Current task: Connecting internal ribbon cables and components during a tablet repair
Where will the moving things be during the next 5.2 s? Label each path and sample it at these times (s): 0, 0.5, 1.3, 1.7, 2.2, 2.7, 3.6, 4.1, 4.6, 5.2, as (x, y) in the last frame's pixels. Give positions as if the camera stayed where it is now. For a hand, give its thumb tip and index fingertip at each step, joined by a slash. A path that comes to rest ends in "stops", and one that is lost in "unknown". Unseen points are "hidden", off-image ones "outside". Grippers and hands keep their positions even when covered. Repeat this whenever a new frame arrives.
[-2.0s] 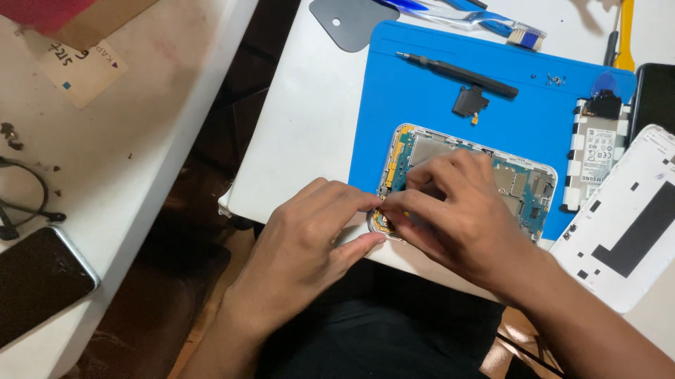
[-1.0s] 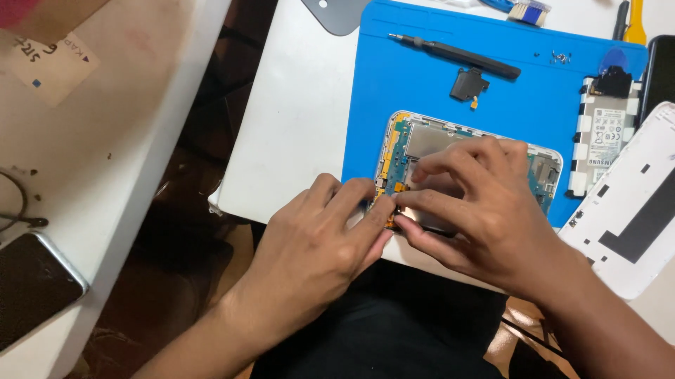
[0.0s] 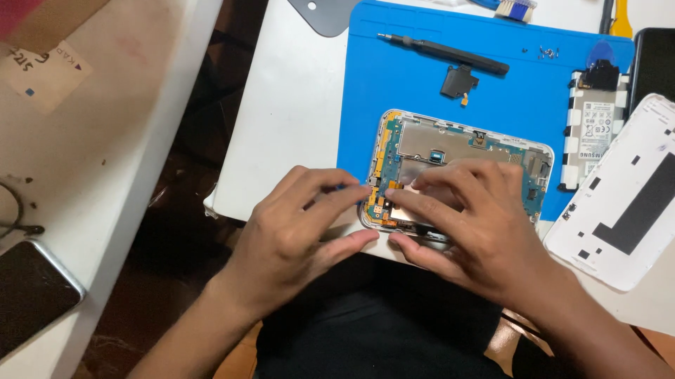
left hand: (376, 233)/(366, 187) (388, 230)/(372, 191) (386, 228)/(385, 209) (388, 228)/(390, 216) (394, 229)/(380, 198) (390, 211)/(385, 196) (374, 200)/(395, 179) (415, 130)/(451, 118) (488, 47)/(502, 41) (467, 41)/(494, 43)
right hand: (392, 243)/(392, 194) (387, 235)/(387, 190) (399, 244)/(414, 200) (405, 234)/(412, 221) (400, 235)/(409, 204) (408, 228)/(409, 206) (396, 236)/(415, 206) (443, 223)/(450, 227) (407, 239)/(423, 219) (452, 208)/(443, 192)

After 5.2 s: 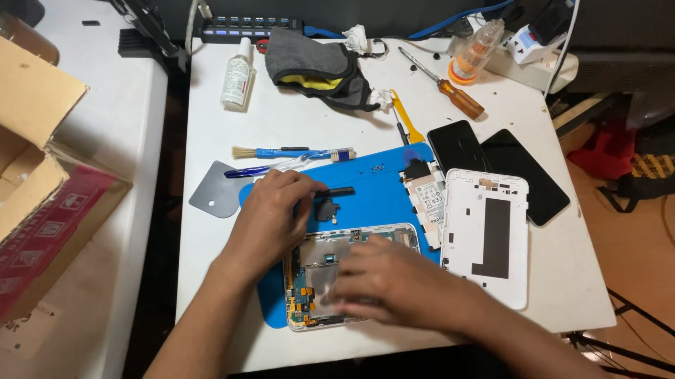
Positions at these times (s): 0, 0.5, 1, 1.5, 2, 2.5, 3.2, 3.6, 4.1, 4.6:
black speaker module with orange ribbon connector: (326, 211) (327, 209) (326, 200) (319, 192) (341, 193) (339, 201) (343, 204) (344, 201) (305, 200) (319, 205)
black speaker module with orange ribbon connector: (417, 169) (417, 169) (417, 168) (409, 164) (359, 210) (352, 212) (354, 217) (353, 218) (353, 210) (353, 210)
left hand: (308, 195)/(327, 189) (328, 221)/(332, 202) (332, 206)/(334, 195) (319, 179)/(326, 177) (335, 196)/(338, 176) (336, 210)/(342, 193) (338, 208)/(343, 193) (339, 213)/(341, 188) (320, 199)/(328, 183) (332, 216)/(336, 197)
right hand: (338, 310)/(327, 301) (429, 165)/(424, 148) (416, 181)/(404, 162) (417, 166)/(401, 150) (370, 211)/(352, 196) (364, 214)/(354, 190) (360, 214)/(352, 183) (358, 210)/(353, 197) (373, 214)/(361, 207) (363, 239)/(357, 233)

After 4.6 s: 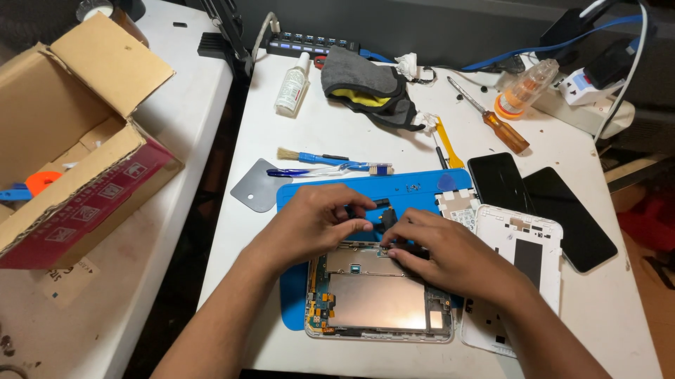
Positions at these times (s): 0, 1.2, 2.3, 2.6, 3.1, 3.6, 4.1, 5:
black speaker module with orange ribbon connector: (353, 214) (365, 204) hidden hidden hidden (355, 208) hidden hidden
left hand: (367, 225)/(373, 207) (364, 208)/(366, 198) (376, 215)/(386, 197) (375, 218)/(382, 207) (375, 220)/(383, 206) (376, 231)/(377, 201) (373, 219)/(378, 204) (375, 212)/(379, 196)
right hand: (394, 254)/(387, 248) (407, 223)/(398, 206) (397, 229)/(386, 207) (392, 231)/(387, 219) (395, 217)/(392, 208) (399, 223)/(396, 211) (395, 229)/(406, 201) (389, 231)/(388, 227)

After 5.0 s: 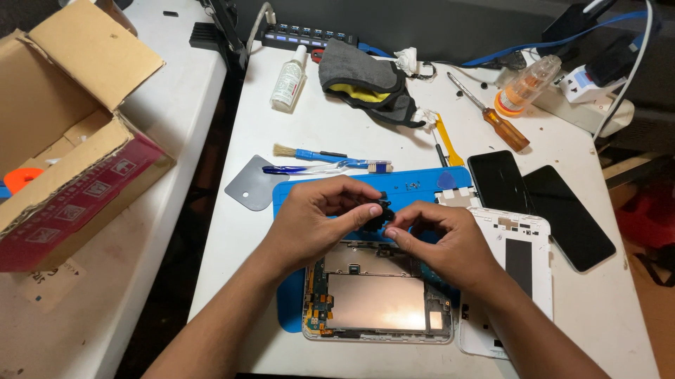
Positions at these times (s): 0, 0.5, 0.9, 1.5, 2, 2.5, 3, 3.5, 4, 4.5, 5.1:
black speaker module with orange ribbon connector: (380, 216) (387, 211) (386, 214) (392, 214) (390, 213) (388, 200) (374, 215) (378, 214) (374, 210) (367, 203) (360, 204)
left hand: (376, 210)/(380, 193) (379, 227)/(383, 195) (368, 204)/(379, 194) (379, 221)/(383, 212) (376, 214)/(386, 205) (372, 207)/(380, 191) (365, 207)/(374, 208) (373, 213)/(373, 207) (377, 228)/(382, 201) (368, 216)/(376, 190) (361, 217)/(368, 193)
right hand: (390, 230)/(389, 226) (394, 221)/(397, 194) (395, 220)/(392, 198) (409, 236)/(417, 230) (408, 216)/(411, 207) (411, 210)/(412, 208) (404, 213)/(408, 217) (434, 210)/(433, 191) (451, 201)/(446, 186) (439, 202)/(440, 192) (444, 193)/(447, 174)

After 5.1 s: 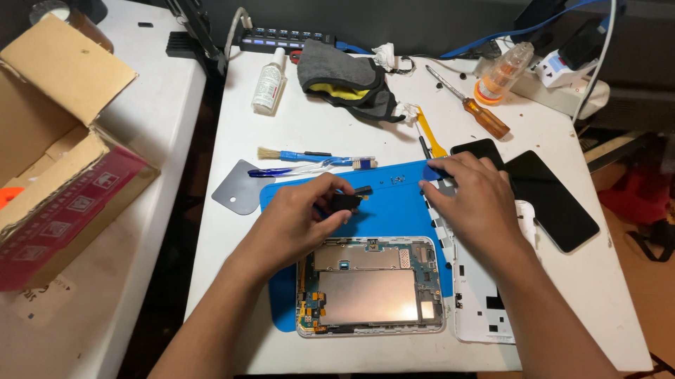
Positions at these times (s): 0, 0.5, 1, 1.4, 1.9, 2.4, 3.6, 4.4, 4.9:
black speaker module with orange ribbon connector: hidden hidden hidden hidden hidden hidden (303, 240) (311, 258) (312, 245)
black speaker module with orange ribbon connector: (344, 202) (356, 208) (346, 219) (347, 210) (351, 202) (345, 208) stops
left hand: (345, 215)/(351, 191) (354, 224)/(360, 199) (350, 199)/(336, 216) (339, 194)/(338, 204) (338, 199)/(352, 188) (319, 237)/(326, 217) (302, 257)/(298, 227) (312, 277)/(313, 246) (298, 265)/(307, 236)
right hand: (427, 186)/(429, 167) (379, 222)/(375, 194) (372, 226)/(366, 206) (362, 272)/(355, 231) (360, 275)/(350, 242) (362, 278)/(347, 243) (333, 267)/(328, 241) (330, 261)/(326, 246) (330, 253)/(329, 246)

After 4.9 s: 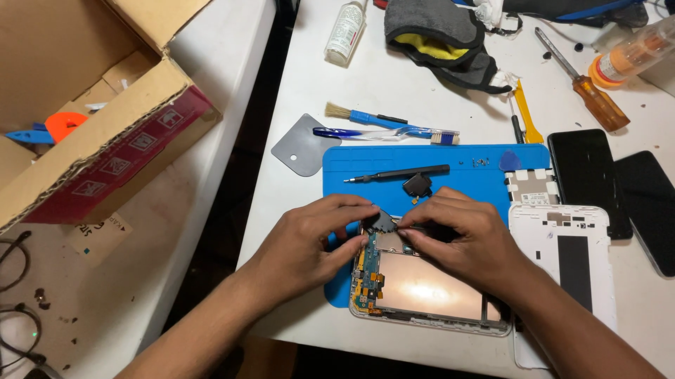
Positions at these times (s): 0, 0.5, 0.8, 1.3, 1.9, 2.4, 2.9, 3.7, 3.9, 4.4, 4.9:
black speaker module with orange ribbon connector: (382, 222) (378, 230) (377, 230) (354, 202) (361, 201) (358, 205) (364, 205) (354, 216) (353, 221) (352, 235) (361, 236)
left hand: (364, 242)/(379, 212) (369, 242)/(380, 215) (367, 233)/(374, 222) (344, 201)/(351, 193) (360, 223)/(362, 211) (362, 222)/(366, 193) (357, 220)/(358, 195) (362, 224)/(344, 203) (355, 212)/(360, 208) (367, 253)/(365, 213) (365, 244)/(372, 231)
right hand: (400, 234)/(401, 226) (396, 254)/(392, 240) (397, 244)/(393, 228) (441, 204)/(440, 202) (479, 183)/(468, 210) (473, 186)/(461, 213) (497, 172)/(466, 199) (402, 253)/(393, 225) (401, 264)/(389, 230) stops

